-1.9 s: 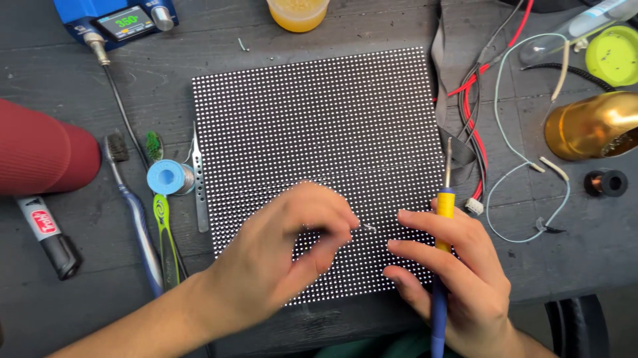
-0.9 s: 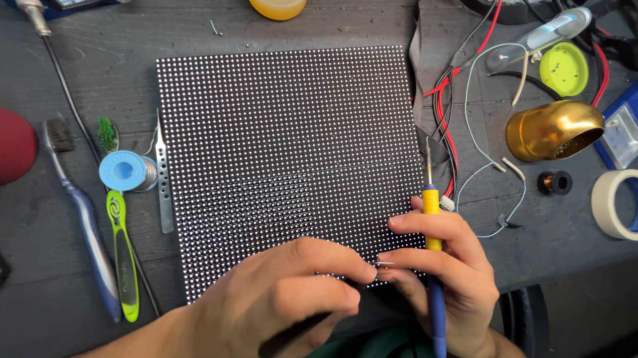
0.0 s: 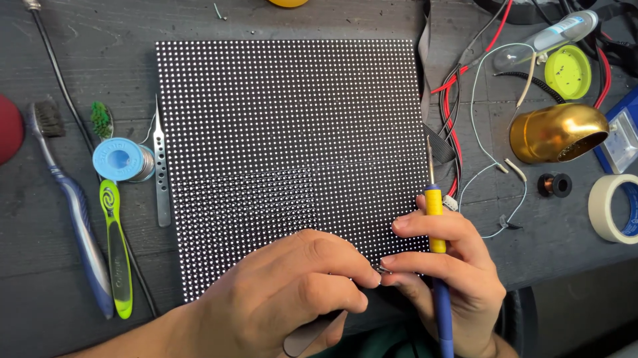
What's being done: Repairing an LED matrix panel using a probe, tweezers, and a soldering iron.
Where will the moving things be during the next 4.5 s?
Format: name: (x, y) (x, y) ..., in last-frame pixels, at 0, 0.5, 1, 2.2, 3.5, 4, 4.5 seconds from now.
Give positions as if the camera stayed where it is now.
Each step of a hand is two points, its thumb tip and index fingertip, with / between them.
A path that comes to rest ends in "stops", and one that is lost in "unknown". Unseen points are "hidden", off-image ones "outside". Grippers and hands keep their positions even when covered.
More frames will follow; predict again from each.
blue and yellow soldering iron: (437, 231) (436, 235) (444, 285) (411, 290) hidden hidden (417, 345)
black curved tweezers: (324, 320) (321, 317) (230, 215) (263, 261) hidden hidden (321, 309)
left hand: (344, 308)/(358, 302) (346, 303)/(356, 300) (264, 225)/(260, 215) (288, 250)/(286, 239) unknown
right hand: (394, 278)/(388, 263) (391, 280)/(387, 261) (437, 328)/(436, 255) (404, 328)/(386, 311) unknown

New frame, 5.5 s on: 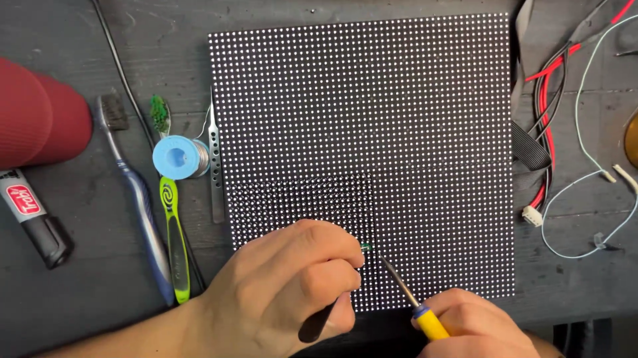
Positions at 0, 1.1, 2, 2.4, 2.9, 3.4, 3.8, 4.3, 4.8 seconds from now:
blue and yellow soldering iron: (433, 327) (431, 322) (422, 316) (422, 316) (423, 318) stops
right hand: outside/(421, 354) outside/(422, 350) (430, 346)/(411, 344) (432, 345)/(412, 346) (432, 350)/(413, 345) (428, 346)/(410, 347) (418, 353)/(407, 346) (415, 351)/(407, 346) (420, 354)/(407, 345)

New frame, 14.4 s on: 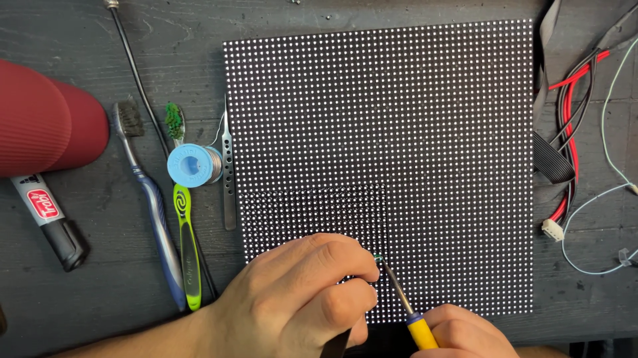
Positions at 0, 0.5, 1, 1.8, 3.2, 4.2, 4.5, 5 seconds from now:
blue and yellow soldering iron: (423, 335) (423, 335) (422, 336) (423, 336) (424, 337) (440, 340) (444, 342) (580, 355)
black curved tweezers: (341, 336) (341, 337) (340, 338) (340, 337) (340, 338) (342, 338) (332, 327) (325, 330)
left hand: (367, 298)/(363, 299) (364, 296)/(361, 299) (364, 296)/(361, 299) (365, 298)/(361, 299) (364, 300)/(359, 303) (363, 296)/(358, 301) (347, 287)/(354, 292) (364, 328)/(351, 306)
right hand: outside/(410, 357) outside/(409, 356) outside/(408, 356) outside/(410, 357) outside/(409, 356) outside outside outside/(515, 347)

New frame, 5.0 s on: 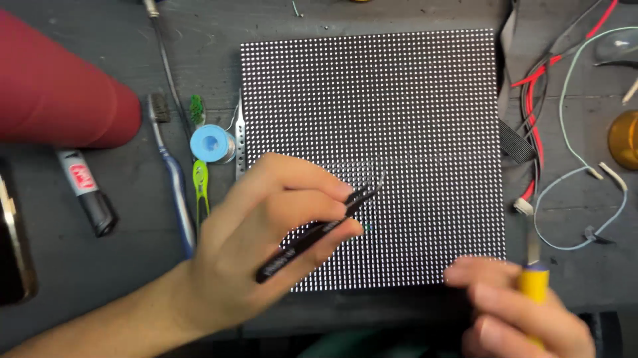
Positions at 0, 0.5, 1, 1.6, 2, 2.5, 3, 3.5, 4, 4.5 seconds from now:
blue and yellow soldering iron: (534, 293) (579, 316) (591, 344) outside outside outside (565, 345) outside outside outside
black curved tweezers: (319, 231) (206, 305) (189, 353) outside outside outside (202, 335) outside outside outside
square LED matrix panel: (373, 159) (377, 166) (375, 166) (387, 152) (385, 145) (385, 157) (367, 172) (363, 184) stops
left hand: (348, 232)/(338, 210) (322, 339)/(249, 308) (286, 338)/(241, 354) outside outside outside (298, 344)/(245, 346) outside outside outside
right hand: (490, 335)/(482, 291) (494, 313)/(516, 302) (511, 326)/(535, 325) outside outside (607, 336)/(629, 318) (501, 338)/(511, 330) outside outside outside

